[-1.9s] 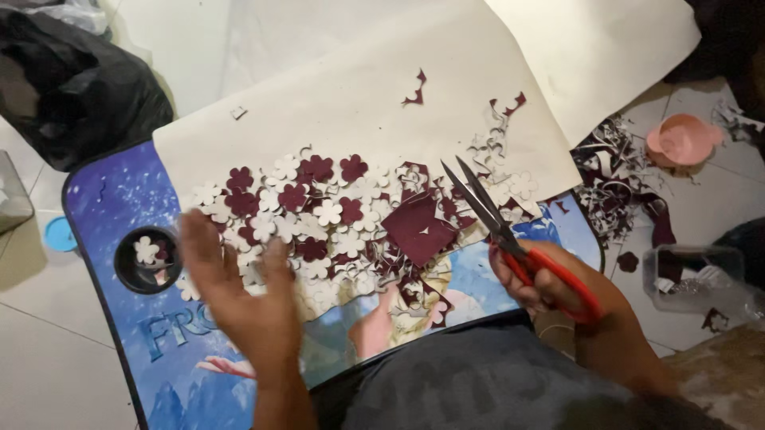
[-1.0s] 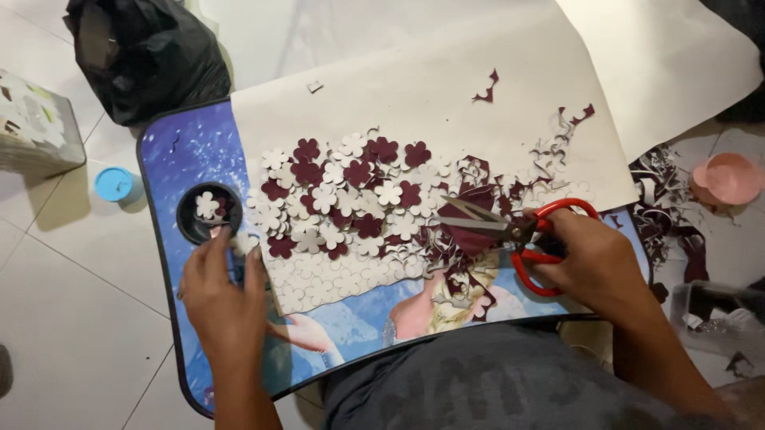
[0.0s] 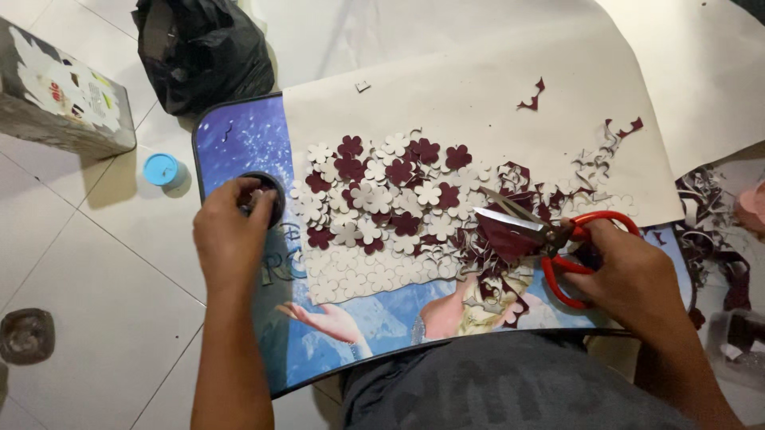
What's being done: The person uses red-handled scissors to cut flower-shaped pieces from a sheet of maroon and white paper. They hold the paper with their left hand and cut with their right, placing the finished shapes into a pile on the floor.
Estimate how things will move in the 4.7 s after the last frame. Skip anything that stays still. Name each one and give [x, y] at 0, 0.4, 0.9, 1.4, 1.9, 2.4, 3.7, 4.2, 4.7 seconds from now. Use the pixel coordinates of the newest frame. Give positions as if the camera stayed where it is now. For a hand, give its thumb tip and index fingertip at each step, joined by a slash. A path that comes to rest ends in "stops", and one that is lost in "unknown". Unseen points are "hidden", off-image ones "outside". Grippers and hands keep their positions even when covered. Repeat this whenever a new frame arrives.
red-handled scissors: [551, 238] [549, 232] [550, 228] [550, 225] stops
white flower cutout: [254, 189] [256, 189] [254, 180] [482, 132] stops
left hand: [268, 190]/[251, 181] [267, 196]/[245, 180] [253, 185]/[251, 173] [241, 181]/[230, 163] [420, 265]/[411, 205] [235, 174]/[225, 161] [255, 184]/[247, 173] [261, 185]/[247, 174] [254, 182]/[246, 171]
right hand: [560, 269]/[579, 235] [561, 262]/[578, 228] [560, 260]/[581, 227] [560, 258]/[580, 223] [558, 254]/[575, 216] [554, 255]/[577, 224] stops

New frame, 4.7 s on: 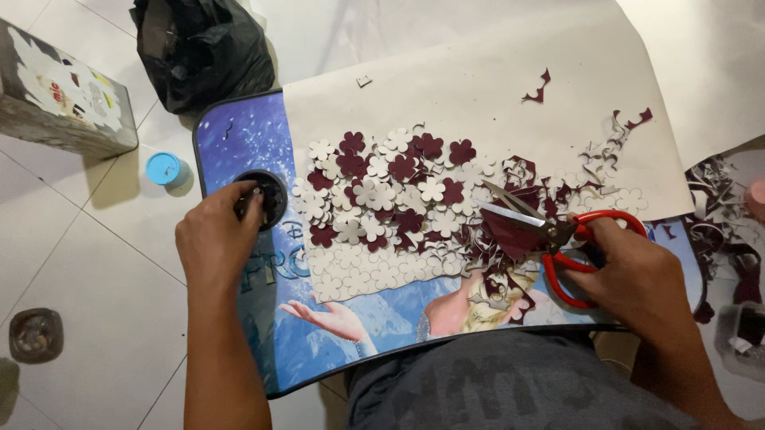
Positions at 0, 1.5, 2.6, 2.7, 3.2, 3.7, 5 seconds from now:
red-handled scissors: [553, 232] [549, 233] [558, 222] [569, 212] [526, 243] [544, 218] [565, 167]
large cream sheet with flower outlines: [478, 139] [476, 135] [471, 142] [463, 148] [474, 144] [481, 137] [535, 87]
small maroon and white paper piece: [514, 226] [514, 226] [514, 226] [514, 226] [514, 226] [551, 183] [573, 140]
left hand: [258, 197]/[250, 185] [331, 257]/[296, 233] [317, 273]/[303, 246] [308, 285]/[292, 261] [319, 277]/[301, 255] [320, 276]/[318, 252] [488, 258]/[486, 240]
right hand: [562, 264]/[587, 235] [558, 262]/[578, 230] [577, 244]/[593, 214] [589, 237]/[607, 207] [533, 269]/[545, 214] [563, 231]/[578, 206] [587, 195]/[598, 145]

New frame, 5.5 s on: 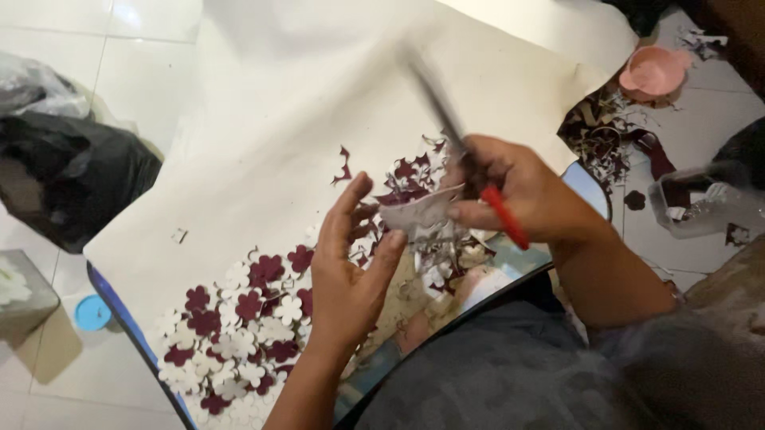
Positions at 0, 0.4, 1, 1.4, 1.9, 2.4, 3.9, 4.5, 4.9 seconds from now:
red-handled scissors: [467, 161] [473, 192] [480, 288] [461, 278] [456, 276] [455, 278] [462, 279] stops
small maroon and white paper piece: [421, 213] [369, 196] [389, 213] [401, 224] [398, 225] [406, 254] [417, 268] [404, 266] [403, 265]
white paper strip with flower outlines: hidden hidden hidden hidden hidden [429, 220] [409, 210] stops
left hand: [399, 234]/[364, 183] [349, 212]/[343, 189] [388, 244]/[348, 195] [395, 252]/[363, 202] [393, 253]/[362, 204] [395, 253]/[362, 213] [411, 259]/[379, 212] [400, 257]/[362, 206] [394, 255]/[363, 208]
right hand: [454, 217]/[448, 189] [461, 237]/[453, 197] [494, 332]/[459, 278] [484, 323]/[457, 292] [482, 327]/[474, 305] [480, 332]/[459, 290] [480, 325]/[460, 290] [491, 325]/[480, 304] [491, 325]/[484, 308]

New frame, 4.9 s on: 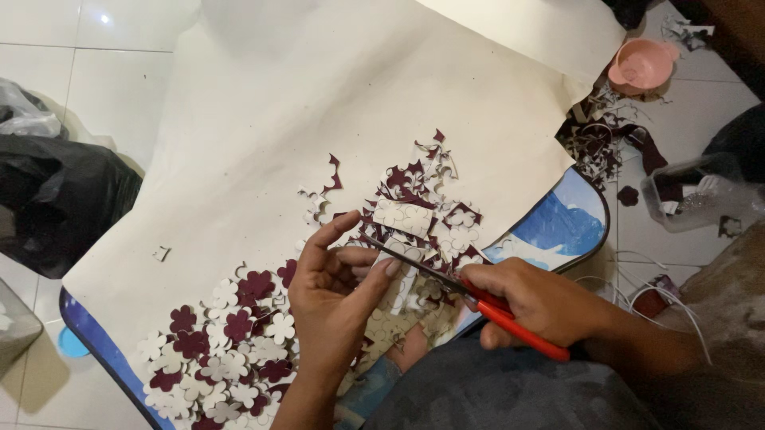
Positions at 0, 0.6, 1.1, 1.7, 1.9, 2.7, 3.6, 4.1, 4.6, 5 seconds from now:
small maroon and white paper piece: [398, 275] [422, 281] [446, 279] [445, 279] [443, 279] [435, 292] [398, 279] [401, 285] [392, 281] [379, 278]
left hand: [388, 265]/[355, 217] [410, 272]/[391, 248] [425, 279]/[414, 266] [426, 277]/[415, 274] [425, 277]/[416, 273] [422, 275]/[406, 259] [393, 265]/[369, 232] [416, 282]/[384, 241] [411, 281]/[373, 233] [399, 276]/[360, 223]
right hand: [489, 336]/[482, 314] [486, 328]/[451, 301] [481, 336]/[423, 282] [481, 337]/[432, 272] [481, 334]/[438, 299] [493, 333]/[435, 289] [490, 331]/[468, 317] [489, 341]/[442, 280] [482, 335]/[461, 311] [498, 337]/[480, 320]

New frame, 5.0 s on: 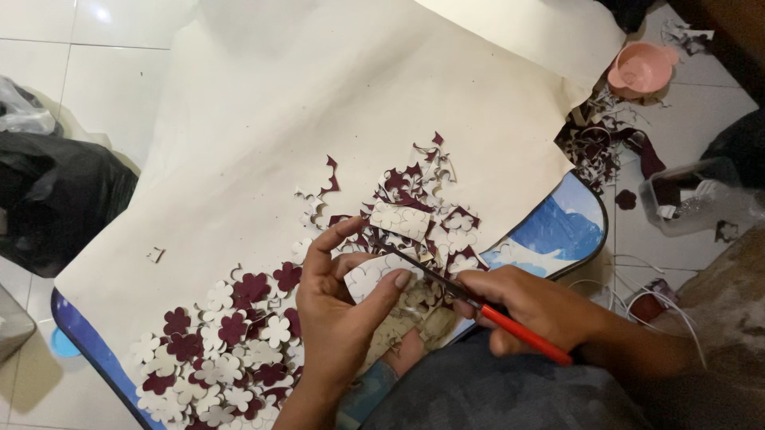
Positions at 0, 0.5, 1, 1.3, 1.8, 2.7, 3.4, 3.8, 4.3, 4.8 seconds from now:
small maroon and white paper piece: [380, 277] [377, 266] [378, 265] [391, 277] [427, 286] [415, 284] [408, 291] [395, 288] [374, 278] [385, 284]
left hand: [400, 275]/[361, 220] [385, 271]/[337, 216] [386, 267]/[347, 222] [404, 279]/[365, 258] [432, 289]/[418, 273] [417, 279]/[408, 265] [419, 288]/[403, 269] [411, 288]/[395, 266] [389, 273]/[361, 242] [417, 286]/[370, 231]
right hand: [502, 338]/[481, 321] [499, 346]/[484, 322] [498, 342]/[478, 321] [492, 344]/[451, 307] [488, 344]/[439, 311] [478, 350]/[443, 310] [486, 343]/[445, 304] [494, 341]/[459, 318] [497, 338]/[481, 324] [485, 351]/[452, 307]

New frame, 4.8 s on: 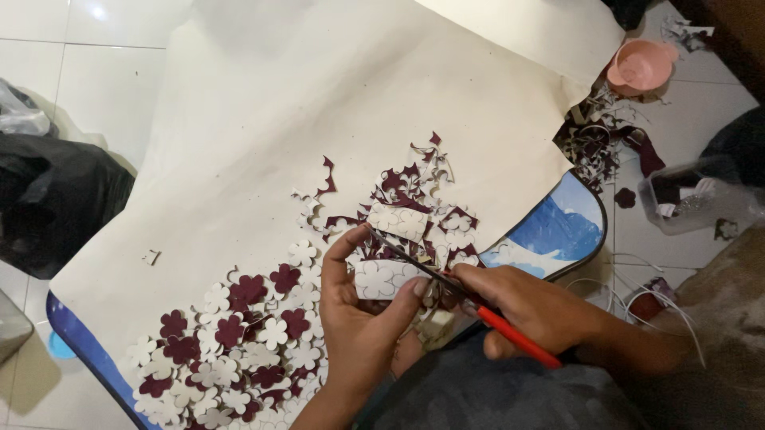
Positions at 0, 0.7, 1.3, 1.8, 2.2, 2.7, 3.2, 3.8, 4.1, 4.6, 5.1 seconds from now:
small maroon and white paper piece: [387, 279] [379, 256] [389, 240] [390, 265] [399, 277] [390, 278] [389, 275] [379, 256] [382, 251] [398, 255] [406, 251]
left hand: [419, 281]/[371, 226] [399, 283]/[336, 217] [383, 272]/[321, 212] [407, 275]/[389, 255] [420, 282]/[405, 267] [410, 277]/[396, 268] [408, 278]/[392, 259] [388, 275]/[365, 246] [396, 275]/[364, 240] [407, 285]/[371, 239] [401, 282]/[361, 231]
right hand: [491, 347]/[456, 302] [497, 344]/[456, 312] [494, 345]/[479, 323] [478, 337]/[444, 306] [473, 339]/[437, 303] [478, 339]/[441, 301] [483, 341]/[452, 309] [491, 344]/[469, 320] [484, 342]/[459, 315] [486, 345]/[448, 306] [487, 347]/[464, 316]

